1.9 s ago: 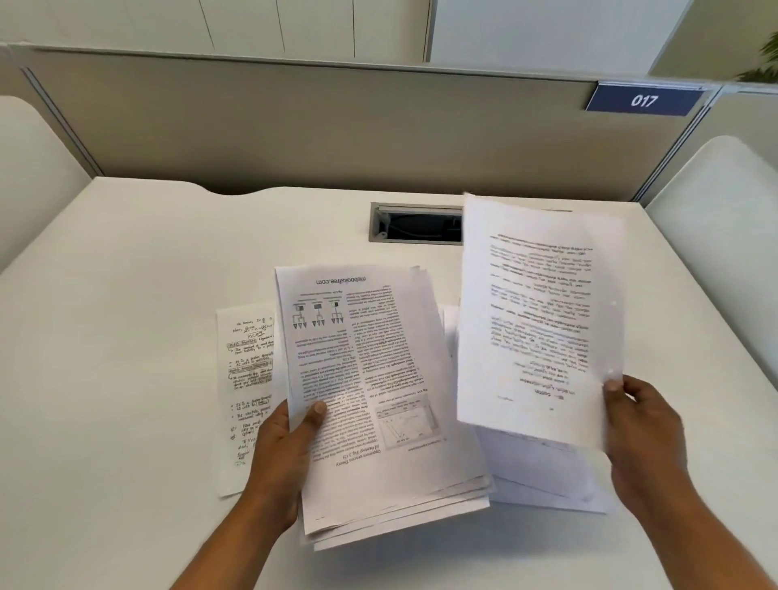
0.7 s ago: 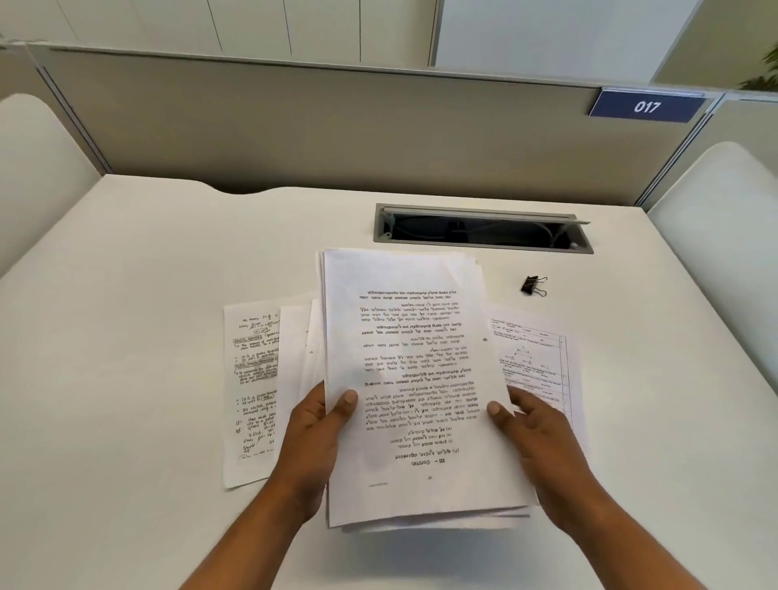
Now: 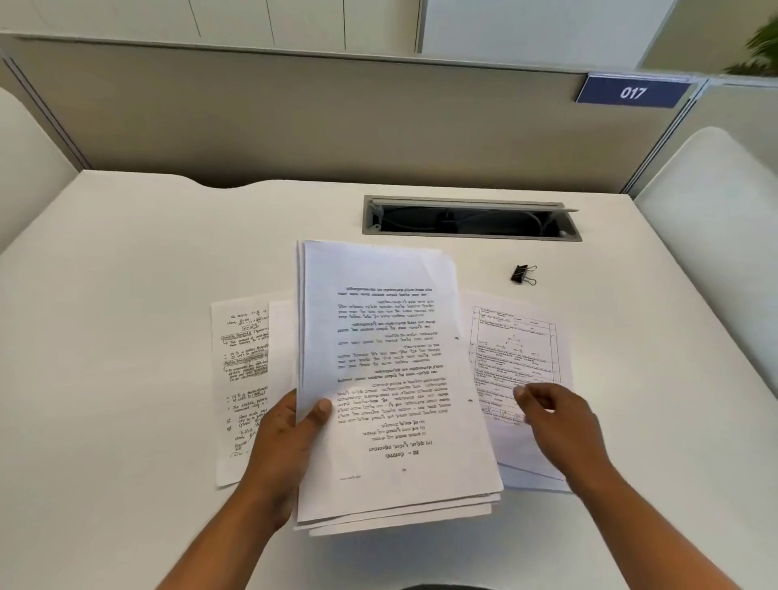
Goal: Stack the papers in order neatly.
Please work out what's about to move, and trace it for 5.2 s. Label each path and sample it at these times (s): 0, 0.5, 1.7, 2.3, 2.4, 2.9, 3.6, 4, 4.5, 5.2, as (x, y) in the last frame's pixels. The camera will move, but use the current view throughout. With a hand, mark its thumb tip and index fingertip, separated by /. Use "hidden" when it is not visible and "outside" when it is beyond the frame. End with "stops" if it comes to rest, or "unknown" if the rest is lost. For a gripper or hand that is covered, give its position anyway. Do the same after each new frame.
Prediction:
stack of papers: (389, 387) (363, 388) (353, 385) (349, 400) (335, 403) (405, 383) (415, 367) (414, 372) (411, 388) (436, 380)
printed sheet with paragraphs and bold headings: (391, 377) (366, 378) (356, 377) (343, 382) (326, 385) hidden hidden hidden hidden hidden
question sheet with table and triangle diagram: (517, 369) (509, 375) (555, 351) (456, 356) (431, 370) (406, 367) (403, 348) (396, 353) (358, 366) (410, 356)
left hand: (328, 402)/(335, 389) (305, 406)/(311, 389) (300, 404)/(307, 387) (325, 409)/(331, 392) (329, 408)/(336, 390) (338, 395)/(354, 382) (323, 361)/(355, 359) (352, 378)/(355, 369) (292, 385)/(266, 367) (279, 433)/(206, 435)
right hand: (517, 386)/(521, 390) (531, 433)/(577, 431) (629, 397)/(614, 398) (542, 400)/(524, 408) (522, 401)/(510, 410) (489, 395)/(486, 398) (476, 390)/(466, 358) (468, 399)/(457, 378) (452, 425)/(447, 400) (479, 405)/(476, 399)

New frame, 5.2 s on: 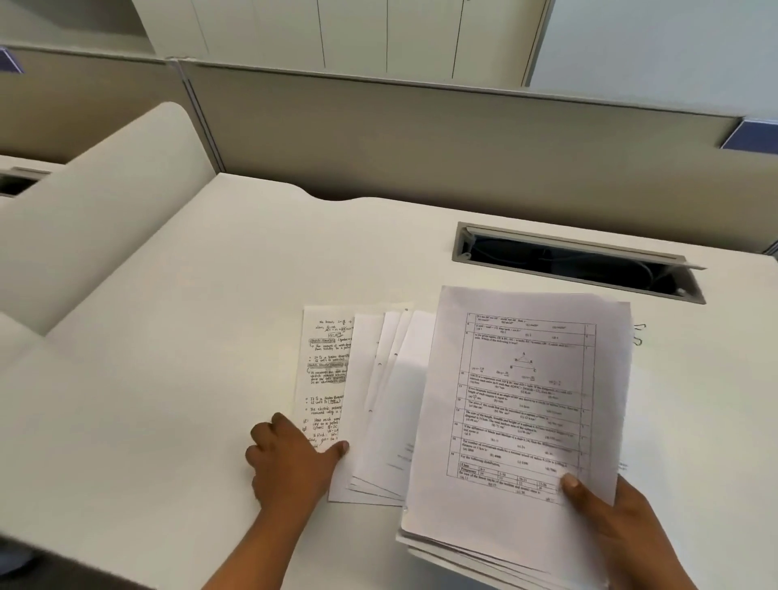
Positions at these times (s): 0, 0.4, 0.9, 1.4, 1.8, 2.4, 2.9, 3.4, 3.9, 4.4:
stack of papers: (517, 432) (568, 437) (573, 443) (530, 430) (584, 396) (492, 420) (490, 413) (464, 409) (416, 415) (409, 421)
question sheet with table and triangle diagram: (520, 416) (570, 425) (576, 431) (533, 418) hidden hidden hidden hidden hidden hidden
handwritten notes sheet: (326, 383) (326, 387) (320, 371) (315, 290) (484, 403) (481, 406) (487, 404) (465, 399) (415, 406) (408, 413)
printed sheet with tree diagram: (639, 431) (639, 431) (639, 431) (639, 431) (639, 431) (639, 431) (639, 431) (639, 431) (591, 456) (587, 452)
left hand: (347, 444)/(283, 429) (333, 408)/(310, 422) (290, 359)/(294, 374) (259, 297)/(265, 320) (406, 395)/(420, 401) (415, 395)/(409, 386) (433, 403)/(438, 394) (414, 404)/(418, 398) (380, 409)/(378, 404) (367, 417)/(369, 408)
right hand: (564, 472)/(560, 464) (614, 484)/(607, 473) (631, 495)/(604, 479) (577, 475)/(569, 459) (544, 480)/(534, 456) (535, 470)/(525, 450) (552, 432)/(538, 411) (583, 430)/(560, 432) (603, 504)/(669, 528) (629, 494)/(665, 512)

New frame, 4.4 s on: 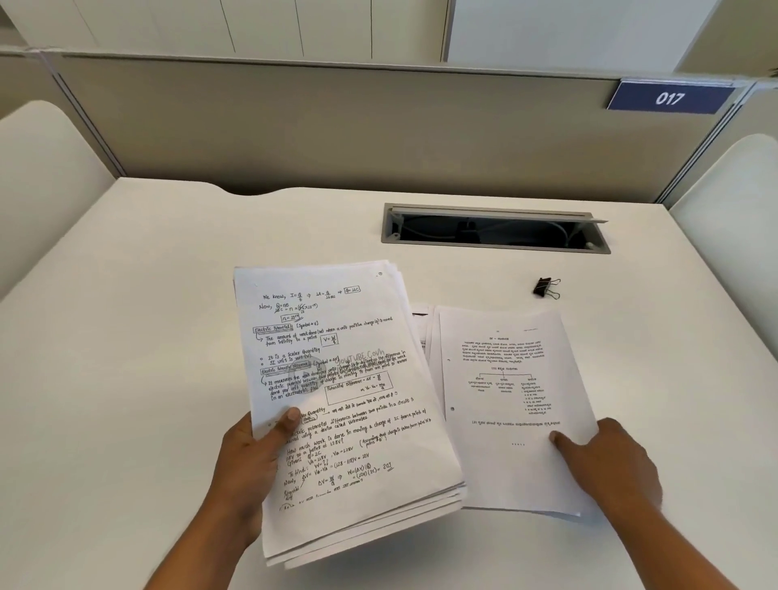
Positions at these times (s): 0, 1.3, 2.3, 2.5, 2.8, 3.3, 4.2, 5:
stack of papers: (345, 406) (398, 396) (416, 380) (406, 382) (389, 389) (374, 390) (336, 394) (331, 397)
printed sheet with tree diagram: (513, 404) (386, 381) (405, 361) (403, 367) (389, 377) (374, 380) (335, 381) (314, 375)
sheet with dense printed text: hidden (514, 356) (514, 356) (514, 356) (514, 356) (508, 395) (534, 358) (427, 342)
left hand: (301, 410)/(303, 402) (359, 419)/(359, 403) (350, 388)/(359, 382) (343, 393)/(352, 387) (328, 401)/(338, 395) (316, 407)/(326, 399) (279, 410)/(288, 402) (331, 395)/(338, 390)
right hand: (557, 433)/(587, 443) (483, 389)/(476, 400) (494, 392)/(480, 398) (517, 398)/(507, 410) (531, 444)/(583, 438) (518, 454)/(570, 431) (593, 405)/(592, 406) (517, 389)/(502, 390)

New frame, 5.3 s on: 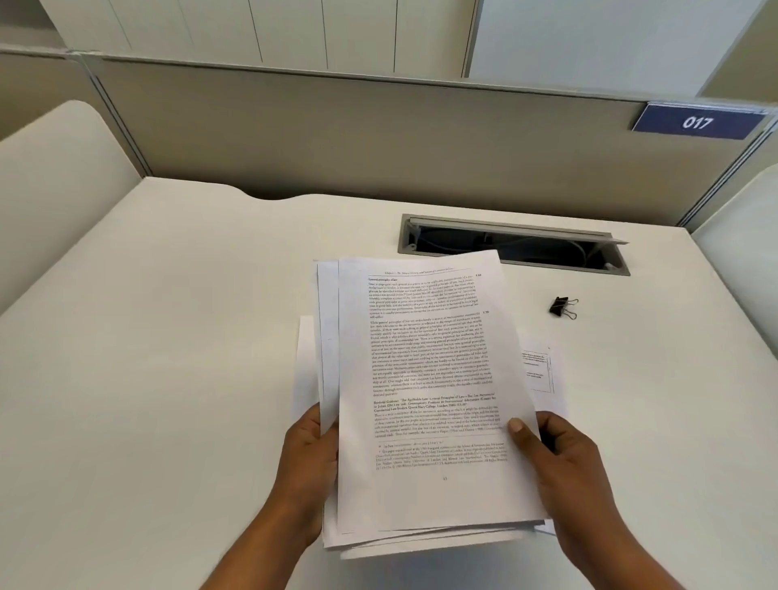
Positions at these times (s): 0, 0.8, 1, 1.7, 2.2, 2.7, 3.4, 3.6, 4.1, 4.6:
stack of papers: (419, 408) (437, 396) (438, 396) (449, 404) (481, 406) (486, 405) (492, 408) (494, 408) (491, 407) (477, 408)
sheet with dense printed text: (434, 387) (442, 373) (443, 374) (451, 391) (469, 394) (460, 398) (457, 404) (459, 404) stops
printed sheet with list and closing paragraph: (306, 365) (306, 365) (306, 365) (306, 365) (306, 365) (306, 365) (293, 404) (289, 402) (238, 385) (223, 329)
left hand: (357, 410)/(368, 403) (364, 402)/(385, 394) (344, 391)/(382, 390) (373, 411)/(384, 397) (330, 432)/(293, 420) (346, 471)/(289, 457) (297, 410)/(300, 422) (289, 403)/(297, 404) (174, 378)/(181, 374) (132, 350)/(139, 347)
right hand: (511, 420)/(502, 428) (499, 431)/(512, 432) (500, 434)/(513, 437) (515, 428)/(499, 412) (540, 433)/(525, 419) (539, 441)/(524, 425) (542, 447)/(528, 426) (543, 447)/(531, 424) (540, 443)/(528, 422) (530, 432)/(519, 418)

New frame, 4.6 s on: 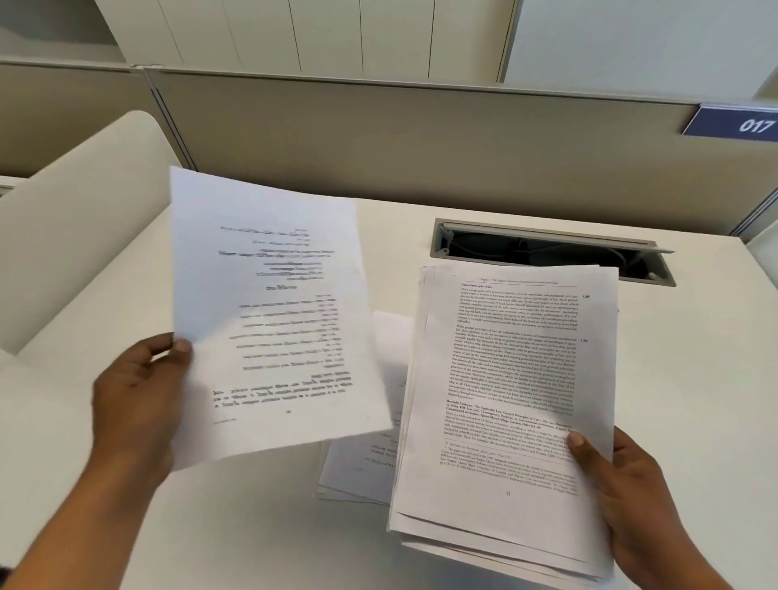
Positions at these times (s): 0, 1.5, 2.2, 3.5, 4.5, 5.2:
stack of papers: (511, 414) (482, 400) (534, 413) (533, 418) (550, 417) (569, 388)
printed sheet with list and closing paragraph: (277, 322) (484, 387) (527, 400) (523, 409) (546, 406) hidden
hole-punched sheet with fill-in questions: (371, 460) (371, 460) (371, 460) (383, 405) (372, 370) (460, 374)
left hand: (187, 340)/(192, 338) (414, 390)/(418, 380) (362, 442)/(318, 432) (383, 468)/(342, 428) (310, 379)/(322, 387) (361, 391)/(381, 396)
right hand: (567, 441)/(555, 427) (557, 412)/(533, 400) (585, 444)/(574, 437) (579, 447)/(571, 440) (612, 436)/(594, 445) (559, 438)/(552, 427)

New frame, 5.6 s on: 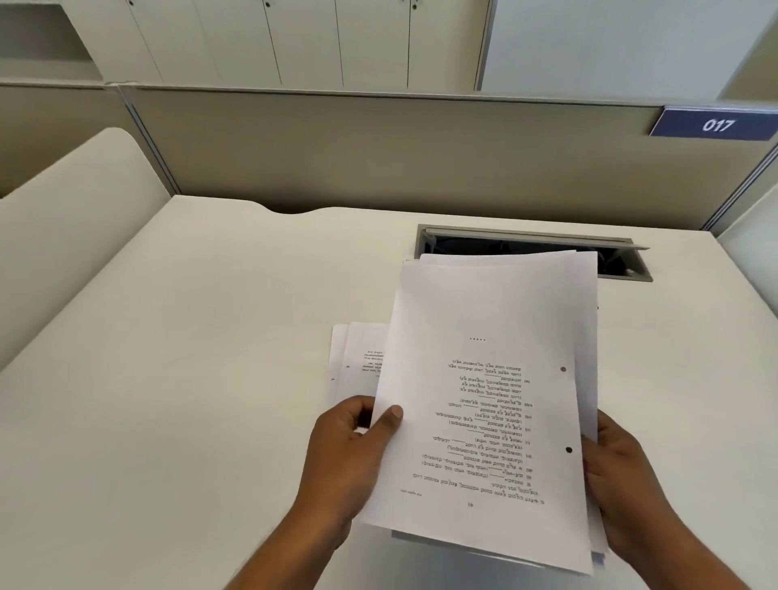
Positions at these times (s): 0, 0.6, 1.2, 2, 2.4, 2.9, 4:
stack of papers: (504, 401) (472, 407) (504, 413) (511, 424) (520, 424) (519, 432) (494, 420)
hole-punched sheet with fill-in questions: (484, 408) (472, 404) (503, 407) (510, 419) (518, 417) (517, 426) hidden
hole-punched sheet with text and footnote: (365, 365) (365, 365) (365, 365) (370, 412) (375, 402) (302, 365) (482, 410)
left hand: (394, 405)/(401, 414) (404, 405)/(410, 393) (365, 413)/(338, 412) (374, 464)/(334, 453) (339, 421)/(350, 422) (241, 406)/(254, 398) (390, 425)/(414, 425)
right hand: (544, 430)/(535, 419) (560, 395)/(522, 407) (563, 433)/(548, 420) (570, 444)/(559, 437) (579, 443)/(567, 435) (576, 451)/(564, 439) (538, 451)/(531, 437)

